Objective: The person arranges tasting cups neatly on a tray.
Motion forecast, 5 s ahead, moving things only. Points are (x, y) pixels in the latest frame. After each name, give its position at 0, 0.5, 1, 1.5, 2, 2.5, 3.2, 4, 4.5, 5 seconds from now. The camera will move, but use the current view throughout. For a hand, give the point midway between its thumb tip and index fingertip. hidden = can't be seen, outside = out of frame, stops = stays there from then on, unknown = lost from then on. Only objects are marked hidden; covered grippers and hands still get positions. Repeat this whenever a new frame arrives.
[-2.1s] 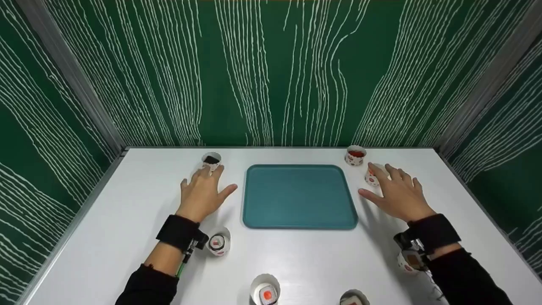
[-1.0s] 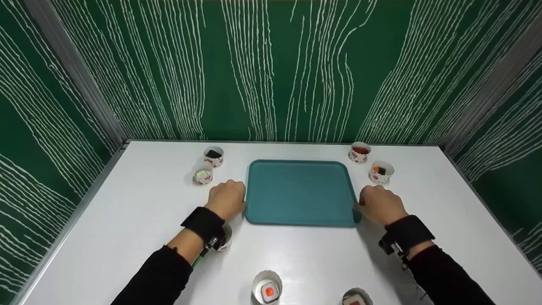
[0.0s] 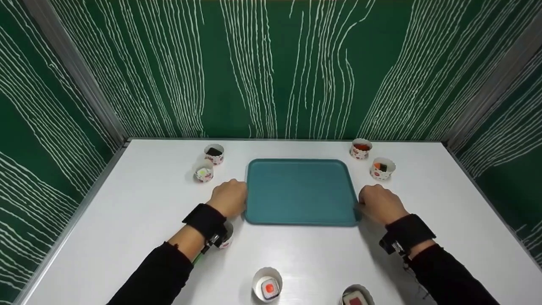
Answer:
paper cup with black seaweed-wrapped sushi: (214, 153) (214, 153) (214, 153) (214, 153) (214, 153) (217, 151) (219, 151) (230, 151) (244, 160) (256, 174)
left hand: (254, 197) (252, 200) (240, 172) (230, 151) (227, 144) (228, 147) (230, 149) (244, 149) (260, 159) (274, 173)
right hand: (375, 205) (370, 208) (359, 198) (337, 188) (328, 190) (330, 194) (331, 195) (330, 194) (330, 193) (325, 193)

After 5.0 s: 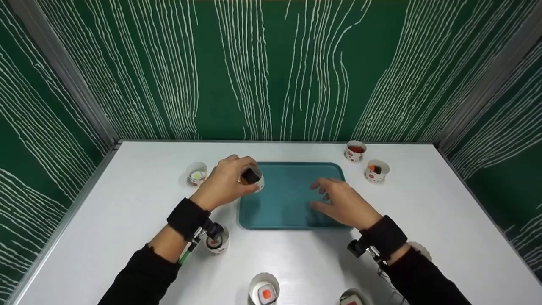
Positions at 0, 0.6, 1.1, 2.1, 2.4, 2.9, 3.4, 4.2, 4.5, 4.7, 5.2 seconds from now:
paper cup with black seaweed-wrapped sushi: (252, 178) (266, 196) (275, 201) (281, 203) (285, 204) (288, 203) (290, 205) (277, 187) (266, 179) (261, 175) (258, 170)
left hand: (270, 176) (285, 192) (294, 198) (289, 198) (291, 198) (292, 199) (293, 199) (264, 183) (253, 179) (250, 178) (249, 178)
right hand: (321, 196) (307, 198) (296, 202) (296, 203) (295, 202) (293, 201) (293, 204) (284, 185) (274, 178) (268, 173) (265, 167)

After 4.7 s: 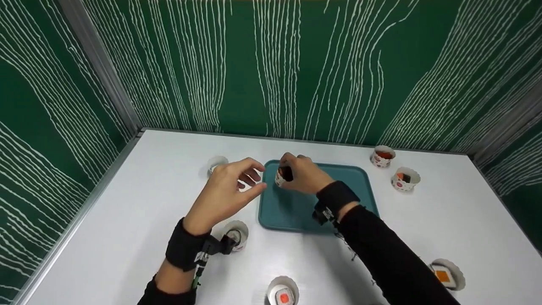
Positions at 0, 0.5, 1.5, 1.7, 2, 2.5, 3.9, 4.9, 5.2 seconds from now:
paper cup with black seaweed-wrapped sushi: (285, 175) (281, 169) (276, 165) stops
left hand: (276, 178) (275, 178) (273, 179) (273, 179) (273, 180) (271, 179) (237, 160) stops
right hand: (291, 173) (288, 166) (285, 160) (286, 160) (288, 158) (300, 161) (333, 197) (361, 198) (361, 199)

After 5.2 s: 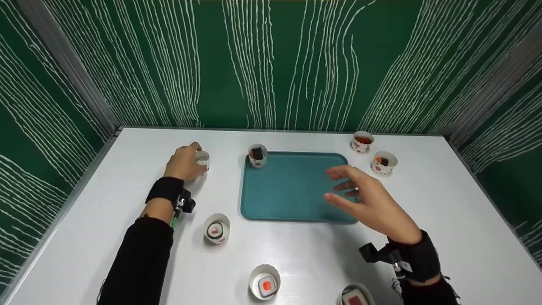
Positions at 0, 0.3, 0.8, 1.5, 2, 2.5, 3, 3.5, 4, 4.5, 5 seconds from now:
paper cup with yellow-green-centered sushi: (201, 161) (201, 162) (210, 161) (235, 173) (260, 189) (275, 200) (285, 207) (291, 209) (296, 208) (298, 205) (301, 204)
left hand: (215, 156) (215, 157) (227, 156) (253, 168) (278, 185) (294, 197) (299, 198) (305, 204) (302, 207) (295, 206) (300, 209)
right hand: (336, 183) (335, 184) (334, 186) (332, 188) (328, 189) (323, 192) (316, 198) stops

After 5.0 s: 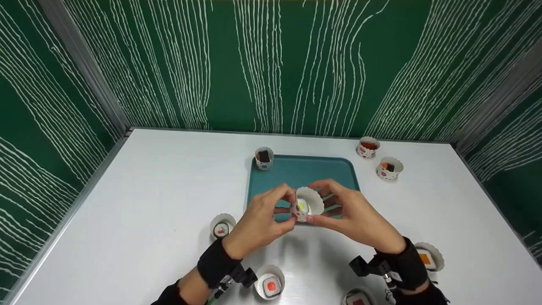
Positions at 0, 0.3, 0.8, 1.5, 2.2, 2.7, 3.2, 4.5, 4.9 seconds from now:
paper cup with yellow-green-centered sushi: (307, 204) (310, 205) (313, 208) (314, 211) (312, 192) (300, 169) (295, 163) stops
left hand: (305, 210) (309, 211) (313, 215) (312, 215) (283, 191) (269, 183) (267, 182) (269, 183) (271, 187)
right hand: (319, 202) (319, 202) (317, 206) (317, 209) (314, 190) (304, 167) (301, 160) (308, 151) (321, 155)

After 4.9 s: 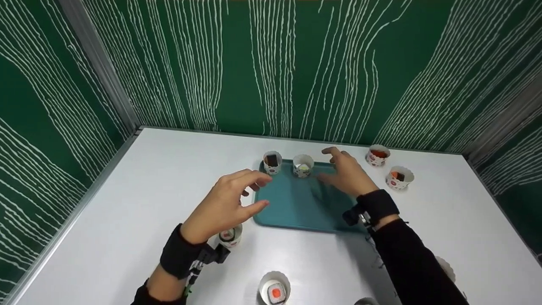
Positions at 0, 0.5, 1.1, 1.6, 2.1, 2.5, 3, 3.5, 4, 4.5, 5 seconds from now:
paper cup with round pink-centered sushi roll: (229, 234) (229, 234) (229, 234) (229, 234) (229, 234) (230, 231) (232, 228) (252, 209) (280, 200) (299, 204) (313, 215)
left hand: (281, 192) (281, 201) (271, 215) (250, 227) (245, 230) (246, 232) (247, 229) (266, 210) (293, 201) (310, 207) (319, 217)
right hand: (330, 162) (345, 174) (359, 192) (362, 199) (362, 201) (363, 200) (364, 201) (364, 201) (359, 203) (351, 207) (342, 214)

